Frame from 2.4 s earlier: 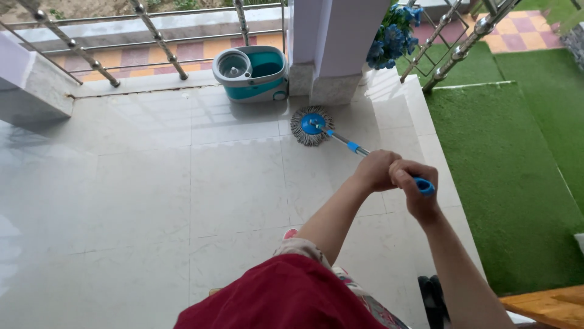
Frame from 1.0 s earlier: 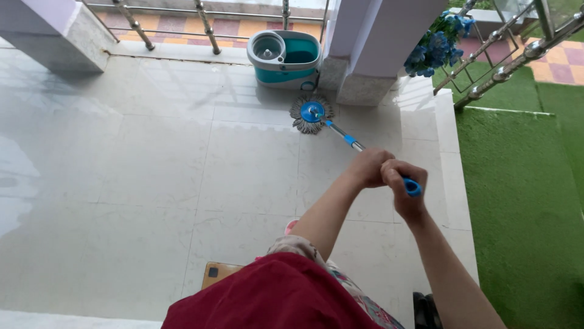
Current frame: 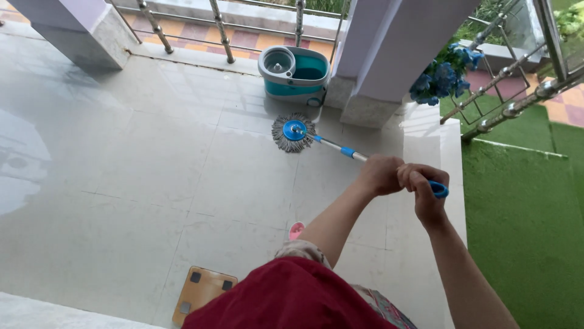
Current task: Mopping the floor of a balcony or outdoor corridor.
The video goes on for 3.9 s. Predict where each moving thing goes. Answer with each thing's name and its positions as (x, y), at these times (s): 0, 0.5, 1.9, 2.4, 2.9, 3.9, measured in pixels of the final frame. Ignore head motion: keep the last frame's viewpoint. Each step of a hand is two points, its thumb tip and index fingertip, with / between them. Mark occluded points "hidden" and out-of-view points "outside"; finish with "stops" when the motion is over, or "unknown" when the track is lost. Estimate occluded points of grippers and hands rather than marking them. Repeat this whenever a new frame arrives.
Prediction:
spin mop with blue head and steel handle: (348, 152) (343, 146) (255, 166) (244, 170) (240, 184) (202, 191)
left hand: (406, 178)/(397, 177) (412, 169)/(402, 166) (308, 164)/(306, 167) (298, 168)/(297, 170) (307, 158)/(306, 164) (269, 170)/(265, 173)
right hand: (414, 175)/(412, 190) (422, 162)/(413, 172) (304, 174)/(308, 185) (289, 181)/(292, 190) (298, 161)/(308, 175) (249, 186)/(256, 193)

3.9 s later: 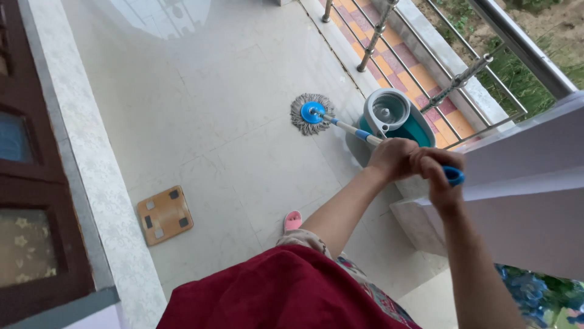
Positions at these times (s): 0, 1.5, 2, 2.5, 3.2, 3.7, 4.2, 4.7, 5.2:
spin mop with blue head and steel handle: (361, 134) (299, 135) (261, 148) (195, 147) (156, 179) (160, 172) (149, 113) (125, 54) (111, 17)
left hand: (423, 159)/(413, 159) (368, 149)/(359, 148) (332, 141)/(332, 144) (259, 155)/(253, 156) (208, 191)/(204, 195) (209, 188)/(204, 191) (192, 130)/(189, 131) (171, 84)/(167, 85) (155, 59)/(153, 58)
right hand: (427, 161)/(422, 171) (357, 152)/(358, 162) (337, 133)/(345, 147) (232, 160)/(239, 170) (177, 208)/(182, 212) (179, 204)/(183, 208) (165, 133)/(167, 136) (138, 72)/(140, 74) (118, 36)/(120, 39)

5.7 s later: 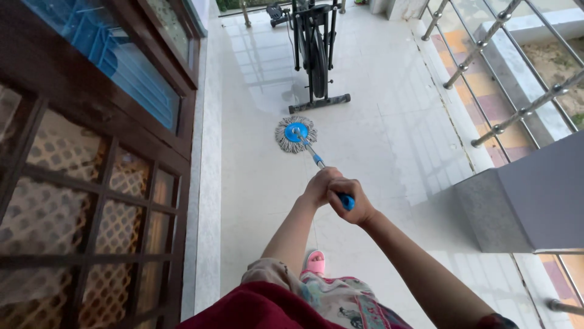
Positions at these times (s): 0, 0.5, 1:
spin mop with blue head and steel handle: (318, 159) (374, 145) (460, 137)
left hand: (340, 186)/(337, 187) (414, 169)/(407, 171) (489, 164)/(483, 166)
right hand: (333, 194)/(333, 197) (413, 170)/(410, 175) (490, 162)/(485, 163)

